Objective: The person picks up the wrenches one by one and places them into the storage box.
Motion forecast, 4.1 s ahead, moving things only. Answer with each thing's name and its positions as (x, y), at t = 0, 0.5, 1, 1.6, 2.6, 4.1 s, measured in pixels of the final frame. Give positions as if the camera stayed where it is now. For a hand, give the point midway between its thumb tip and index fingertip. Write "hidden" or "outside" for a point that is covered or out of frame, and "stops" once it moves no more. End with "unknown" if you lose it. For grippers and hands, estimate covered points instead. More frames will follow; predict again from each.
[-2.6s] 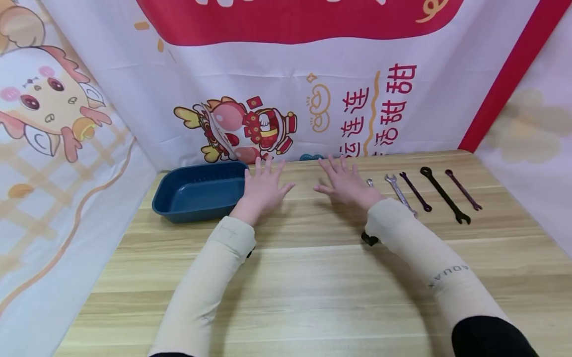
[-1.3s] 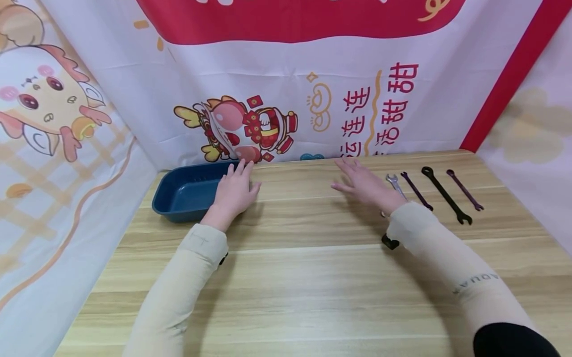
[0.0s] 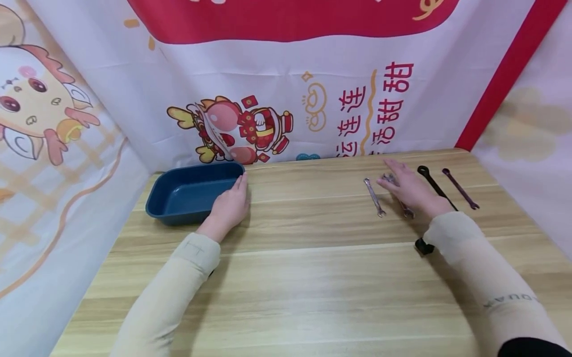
blue plastic storage box: (196, 193) (197, 193) (200, 194) (201, 193) (213, 194) (235, 193)
left hand: (243, 185) (243, 184) (247, 184) (248, 184) (260, 184) (280, 185)
right hand: (375, 168) (388, 170) (400, 171) (416, 172) (428, 179) (431, 186)

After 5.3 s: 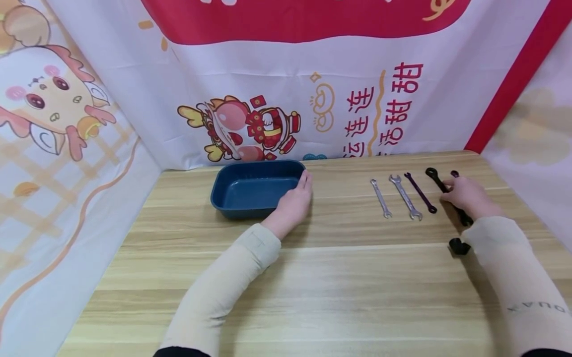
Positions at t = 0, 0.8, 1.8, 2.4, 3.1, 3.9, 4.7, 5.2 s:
blue plastic storage box: (259, 190) (269, 191) (274, 192) (280, 191) stops
left hand: (303, 185) (310, 186) (322, 187) (332, 190) (335, 190) (331, 180) (275, 171) (251, 177)

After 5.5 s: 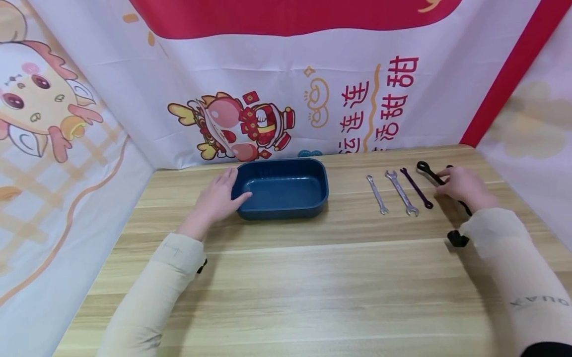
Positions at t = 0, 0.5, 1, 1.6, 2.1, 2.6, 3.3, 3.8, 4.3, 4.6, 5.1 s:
large black combination wrench: (447, 189) (446, 188) (442, 188) (426, 186) (413, 186) (401, 181) (381, 177) (359, 174) (333, 173) (321, 176) (299, 179)
right hand: (434, 183) (431, 181) (423, 181) (411, 181) (398, 183) (386, 179) (366, 175) (343, 173) (318, 173) (307, 176) (285, 181)

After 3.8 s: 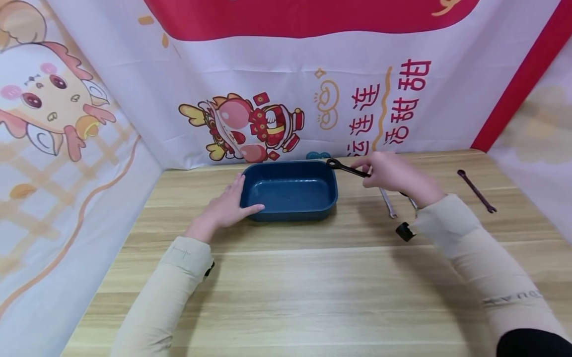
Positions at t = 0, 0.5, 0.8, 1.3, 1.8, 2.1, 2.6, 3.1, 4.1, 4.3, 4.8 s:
large black combination wrench: (369, 177) (343, 175) (331, 178) (308, 181) (298, 185) (295, 187) (293, 191) (292, 197) (291, 204) stops
right hand: (353, 175) (328, 176) (317, 178) (295, 183) (284, 186) (283, 189) (279, 194) (278, 198) (275, 204) stops

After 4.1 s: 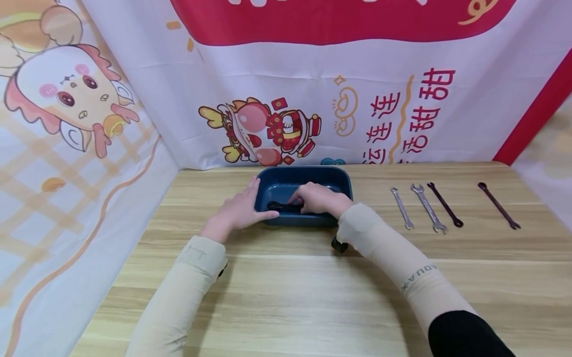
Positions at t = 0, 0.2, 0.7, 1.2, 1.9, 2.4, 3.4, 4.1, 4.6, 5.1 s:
right hand: (289, 208) (289, 208) (287, 210) (286, 210) (286, 210) (287, 208) (289, 198) (314, 180) (336, 176) (360, 173)

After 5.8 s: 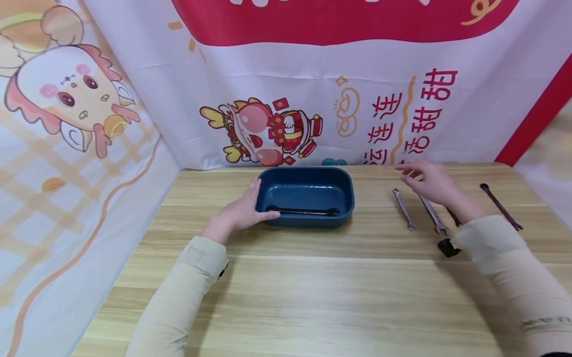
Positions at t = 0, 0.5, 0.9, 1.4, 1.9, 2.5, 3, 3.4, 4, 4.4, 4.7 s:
right hand: (394, 172) (413, 178) (428, 184) (435, 192) (438, 196) (437, 201) (437, 202) (437, 202) (440, 202) stops

